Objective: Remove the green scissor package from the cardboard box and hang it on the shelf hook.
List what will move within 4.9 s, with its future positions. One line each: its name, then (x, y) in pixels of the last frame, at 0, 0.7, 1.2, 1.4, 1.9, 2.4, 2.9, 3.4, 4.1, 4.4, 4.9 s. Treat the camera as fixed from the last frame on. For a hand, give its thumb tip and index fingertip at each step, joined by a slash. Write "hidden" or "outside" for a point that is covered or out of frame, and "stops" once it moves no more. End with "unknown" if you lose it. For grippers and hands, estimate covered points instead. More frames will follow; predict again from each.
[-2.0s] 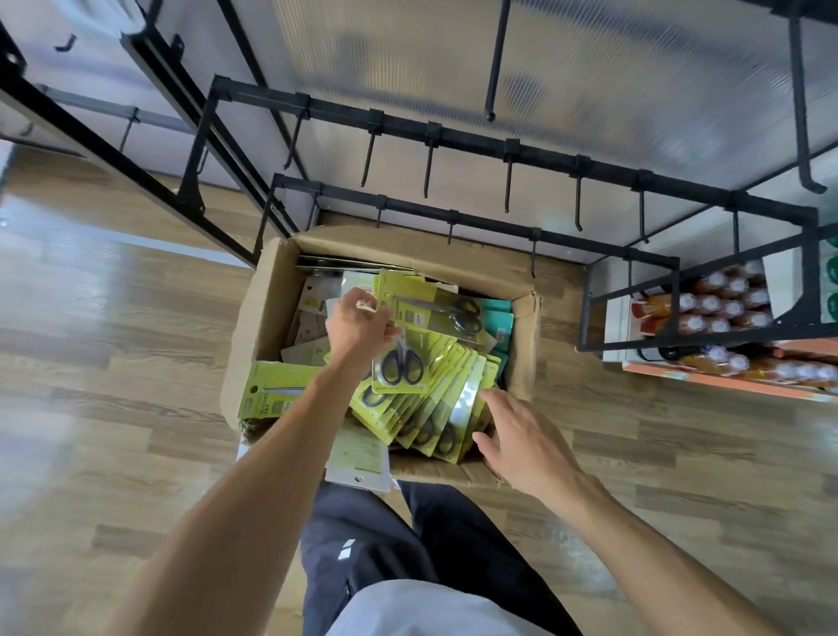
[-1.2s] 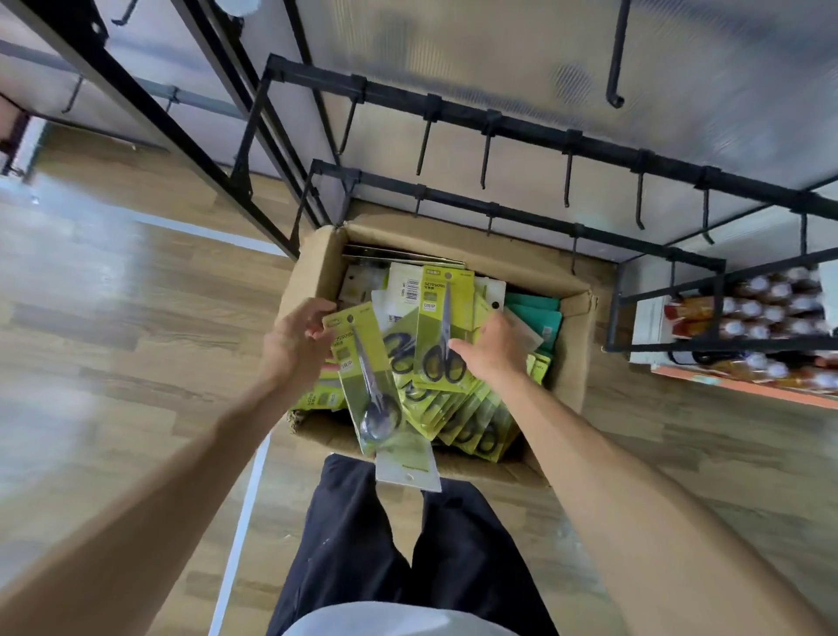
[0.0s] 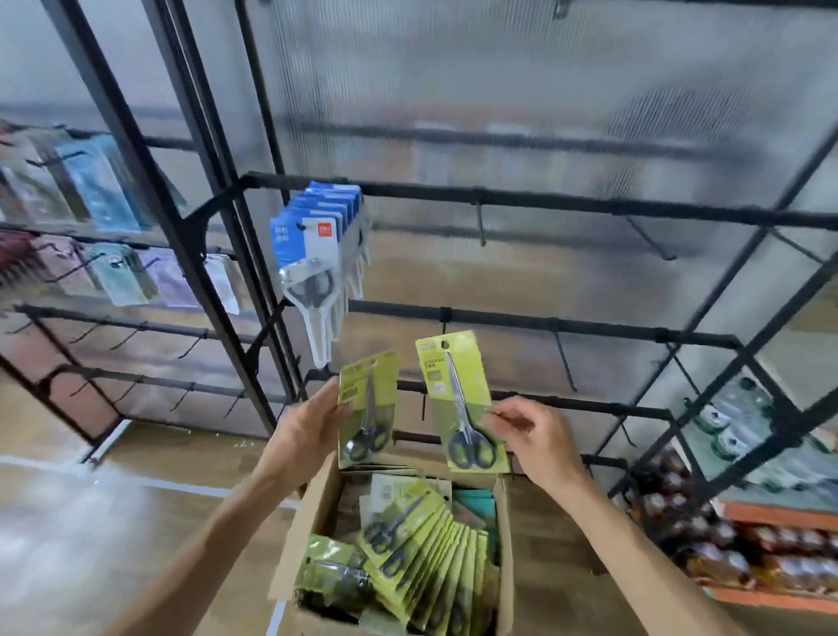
green scissor package: (460, 401) (484, 311) (474, 257) (474, 254) (475, 243) (479, 215) (479, 215) (479, 215) hidden hidden hidden
green scissor package: (368, 409) (394, 319) (400, 309) (396, 296) (411, 297) (414, 310) (466, 338) (470, 336) (462, 266) (464, 255) (471, 254)
left hand: (348, 403)/(358, 385) (365, 305)/(381, 276) (377, 290)/(389, 265) (380, 273)/(389, 243) (402, 269)/(407, 247) (398, 283)/(419, 256) (430, 287)/(434, 248) (430, 293)/(448, 243) (445, 292)/(464, 251) (435, 311)/(450, 266) (395, 476)/(404, 435)
right hand: (484, 419)/(487, 419) (506, 318)/(510, 314) (486, 265)/(493, 264) (485, 261)/(496, 263) (488, 255)/(500, 258) (454, 269)/(448, 264) (503, 266)/(500, 261) (506, 257)/(505, 253) (501, 212)/(498, 221) (493, 214)/(503, 231) (470, 456)/(477, 418)

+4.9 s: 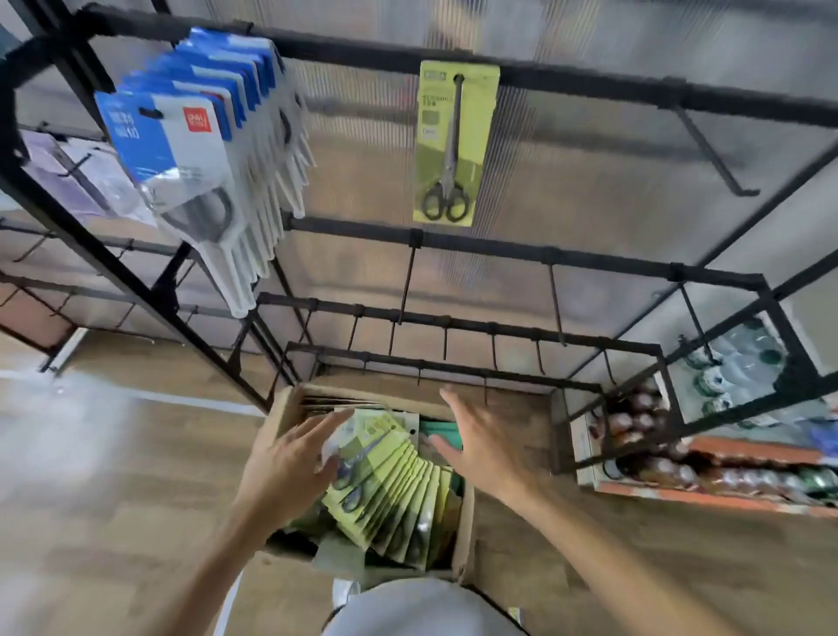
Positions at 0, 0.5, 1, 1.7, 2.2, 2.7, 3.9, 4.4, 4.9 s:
green scissor package: (363, 450) (363, 450) (365, 447) (329, 441) (321, 475) (326, 472) (305, 456) (281, 348) (280, 248)
green scissor package: (376, 472) (376, 472) (376, 472) (365, 469) (388, 464) (388, 452) (398, 439) (410, 368) (424, 266)
left hand: (338, 452)/(351, 405) (346, 523)/(354, 483) (361, 479)/(347, 448) (327, 476)/(302, 441) (329, 509)/(305, 504) (336, 507)/(311, 503) (324, 506)/(296, 475) (307, 414)/(283, 355) (302, 331)/(268, 254)
right hand: (428, 430)/(441, 382) (416, 501)/(431, 455) (429, 508)/(435, 468) (357, 503)/(340, 478) (377, 508)/(402, 480) (380, 496)/(421, 471) (402, 491)/(446, 453) (408, 425)/(474, 383) (421, 343)/(504, 305)

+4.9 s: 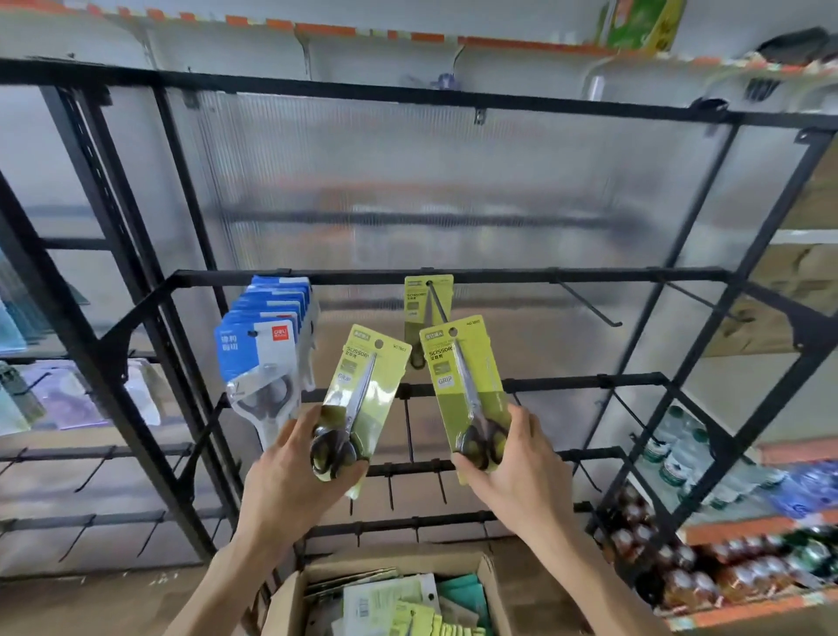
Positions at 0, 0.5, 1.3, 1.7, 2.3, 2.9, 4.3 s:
green scissor package: (359, 400) (365, 373) (354, 426) (415, 460) (450, 409) (451, 394) (429, 316)
green scissor package: (465, 391) (440, 320) (444, 309) (444, 309) (444, 309) (444, 309) hidden
left hand: (364, 466)/(332, 411) (373, 431)/(338, 381) (369, 478)/(330, 437) (428, 522)/(387, 475) (405, 464)/(380, 411) (393, 456)/(378, 408) (436, 607)/(424, 558)
right hand: (455, 456)/(504, 416) (421, 374)/(464, 348) (436, 436)/(448, 405) (434, 483)/(436, 473) (477, 410)/(473, 412) (477, 391)/(476, 398) (475, 568)/(472, 517)

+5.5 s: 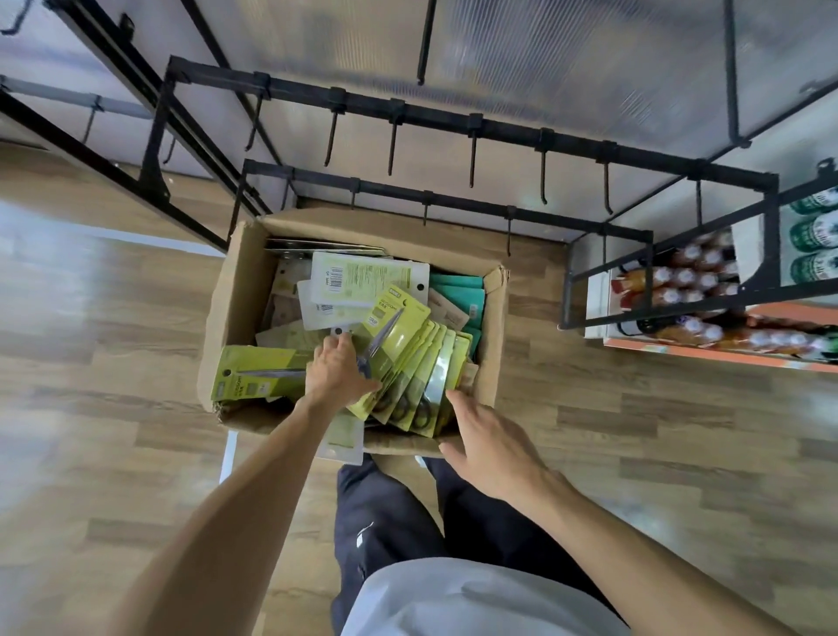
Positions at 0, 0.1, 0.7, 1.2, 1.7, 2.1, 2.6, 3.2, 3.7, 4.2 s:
green scissor package: (384, 338) (385, 338) (292, 343) (278, 357) (278, 304) (227, 34) hidden hidden hidden hidden
green scissor package: (407, 363) (407, 363) (373, 348) (382, 357) (419, 327) (545, 109) hidden hidden hidden hidden
left hand: (381, 383)/(345, 337) (382, 385)/(347, 340) (311, 406)/(255, 359) (297, 423)/(250, 381) (296, 392)/(246, 320) (254, 265)/(181, 97) unknown
right hand: (440, 434)/(448, 381) (440, 439)/(446, 387) (359, 382)/(388, 380) (387, 382)/(406, 385) (441, 378)/(463, 380) (553, 288)/(606, 272) unknown

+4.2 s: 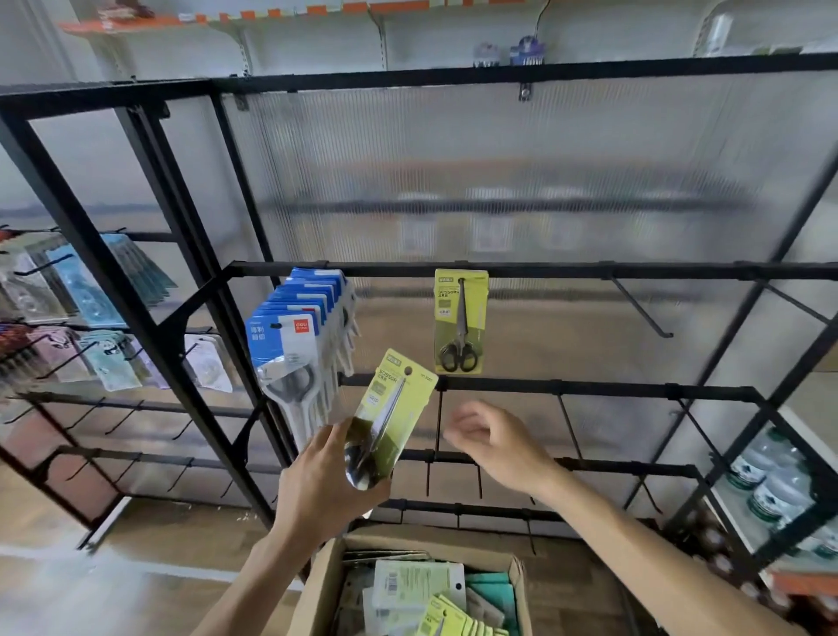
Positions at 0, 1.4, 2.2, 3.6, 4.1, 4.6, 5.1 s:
green scissor package: (389, 414) (458, 361) (460, 310) stops
green scissor package: (440, 618) (440, 618) (440, 618) outside outside (398, 632) outside
green scissor package: hidden hidden hidden (438, 618) (438, 618) (438, 618) (422, 632)
left hand: (390, 484)/(366, 426) (435, 439)/(419, 373) (429, 502)/(425, 438) outside outside outside outside
right hand: (444, 432)/(450, 417) (484, 350)/(487, 353) (474, 474)/(484, 438) outside outside outside outside

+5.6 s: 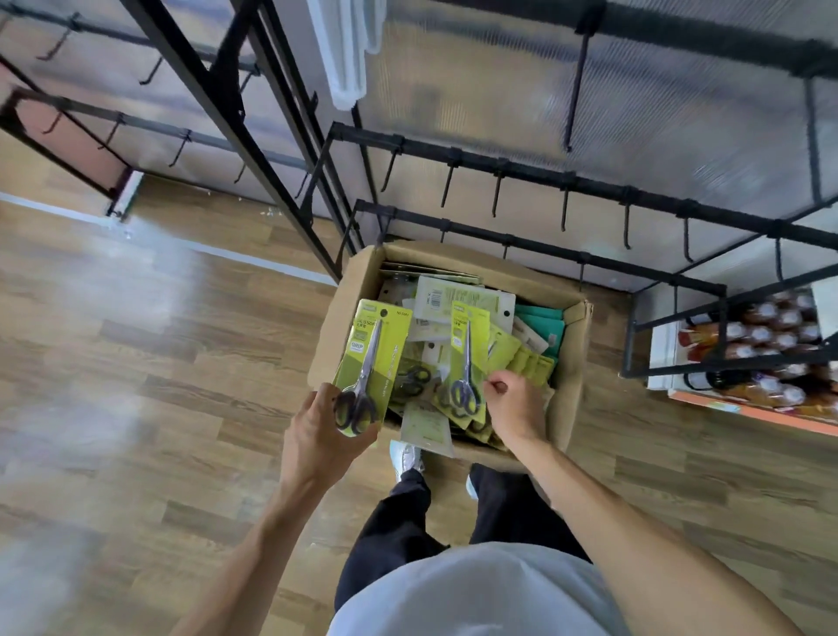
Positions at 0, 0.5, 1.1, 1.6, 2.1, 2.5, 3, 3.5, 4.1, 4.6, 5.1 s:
green scissor package: (368, 363) (408, 269) outside outside hidden outside outside outside outside outside outside
green scissor package: (467, 362) (620, 321) hidden hidden hidden hidden hidden hidden hidden hidden hidden
left hand: (375, 430)/(343, 407) (416, 360)/(385, 317) (554, 134)/(510, 18) (561, 98)/outside outside (549, 89)/outside (586, 201)/(539, 59) (676, 152)/outside (653, 53)/outside (585, 82)/outside (560, 246)/(592, 128)
right hand: (485, 382)/(482, 384) (586, 342)/(585, 339) outside outside outside outside (745, 35)/(746, 33) outside outside outside (636, 173)/(681, 89)

